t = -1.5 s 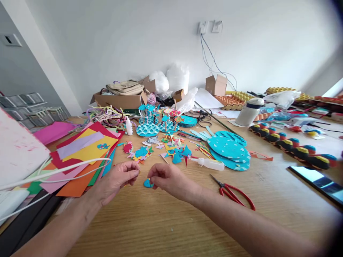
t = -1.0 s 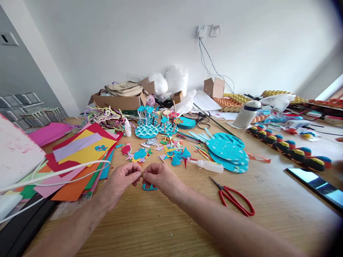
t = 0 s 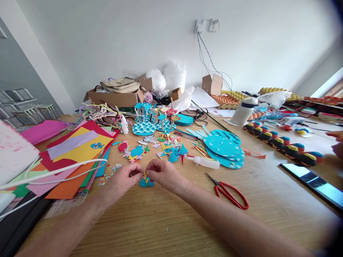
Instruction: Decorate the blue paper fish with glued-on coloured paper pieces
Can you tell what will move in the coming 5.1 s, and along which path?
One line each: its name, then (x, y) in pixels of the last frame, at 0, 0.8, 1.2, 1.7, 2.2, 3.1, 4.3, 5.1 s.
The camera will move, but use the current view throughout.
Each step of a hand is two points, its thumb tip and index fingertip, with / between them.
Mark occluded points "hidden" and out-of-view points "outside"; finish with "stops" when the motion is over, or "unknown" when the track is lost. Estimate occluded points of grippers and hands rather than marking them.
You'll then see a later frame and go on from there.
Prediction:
left hand: (143, 174)/(143, 178) (138, 183)/(144, 187) (135, 186)/(145, 187) (136, 186)/(147, 188) (136, 186)/(146, 187) (135, 186)/(146, 187) stops
right hand: (147, 174)/(147, 175) (154, 180)/(152, 183) (153, 181)/(151, 185) (153, 180)/(152, 184) (151, 179)/(151, 184) (152, 180)/(149, 182) (156, 188)/(149, 187) (157, 187)/(149, 187)

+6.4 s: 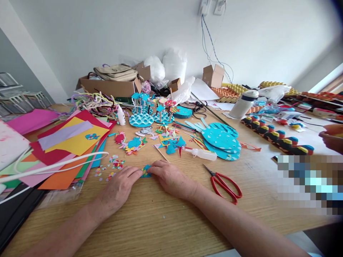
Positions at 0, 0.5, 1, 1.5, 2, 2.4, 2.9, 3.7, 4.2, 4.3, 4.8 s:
left hand: (131, 176)/(144, 175) (133, 176)/(143, 179) (130, 174)/(141, 173) (107, 158)/(113, 154) (99, 166)/(107, 166) (103, 167)/(108, 169) (94, 168)/(97, 172) (97, 168)/(98, 173) (97, 168)/(96, 173) (97, 167)/(95, 173) (99, 168)/(104, 171)
right hand: (157, 175)/(146, 175) (155, 176)/(146, 176) (159, 172)/(149, 172) (164, 164)/(157, 166) (165, 163)/(158, 165) stops

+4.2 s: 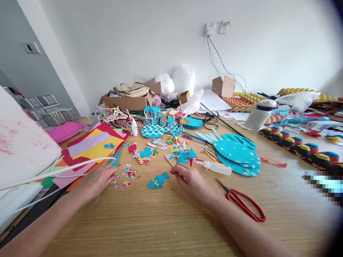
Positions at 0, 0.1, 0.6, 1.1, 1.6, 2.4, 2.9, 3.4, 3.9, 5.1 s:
left hand: (112, 175)/(111, 180) (113, 175)/(111, 180) (114, 175)/(118, 178) (127, 179)/(133, 182) (131, 178)/(134, 180) (133, 177)/(133, 181) (134, 176)/(134, 181) (132, 173)/(132, 178) (144, 173)/(142, 177) (154, 172)/(153, 177)
right hand: (177, 174)/(171, 176) (177, 174)/(170, 176) (177, 173)/(170, 176) (177, 174)/(171, 177) (177, 173)/(170, 176) (176, 174)/(171, 177) (177, 174)/(170, 177) (176, 175)/(170, 178) (161, 176)/(156, 177) (158, 176)/(157, 177)

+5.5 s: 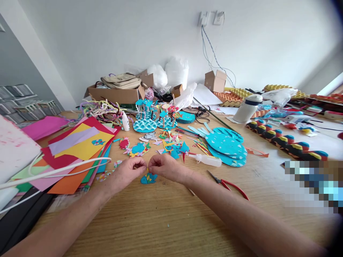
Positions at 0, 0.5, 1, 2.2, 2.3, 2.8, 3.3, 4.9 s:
left hand: (146, 167)/(146, 171) (144, 173)/(144, 176) (143, 177)/(146, 179) stops

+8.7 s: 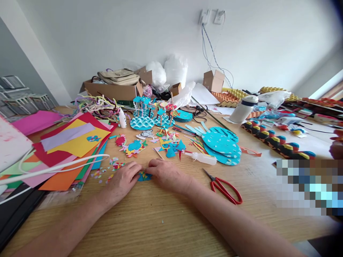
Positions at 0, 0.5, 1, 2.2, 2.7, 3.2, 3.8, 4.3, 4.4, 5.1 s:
translucent glue bottle with long nozzle: (205, 158) (205, 158) (205, 158) (205, 158) (205, 158) (205, 158) (214, 151) (168, 165) (169, 163) (174, 147)
left hand: (139, 173)/(144, 174) (139, 173)/(143, 174) (139, 173)/(144, 173) (138, 172)/(145, 172) (138, 172)/(145, 173) (136, 170)/(143, 171) (145, 164)/(149, 159) (170, 167)/(170, 157) (168, 164)/(169, 155) (131, 178)/(143, 180)
right hand: (155, 174)/(145, 174) (155, 174)/(145, 175) (154, 174)/(144, 174) (159, 168)/(148, 167) (157, 172)/(147, 171) (201, 160)/(195, 151) (208, 158)/(209, 149) (171, 174)/(171, 165) (173, 171)/(174, 162) (174, 149)/(176, 144)

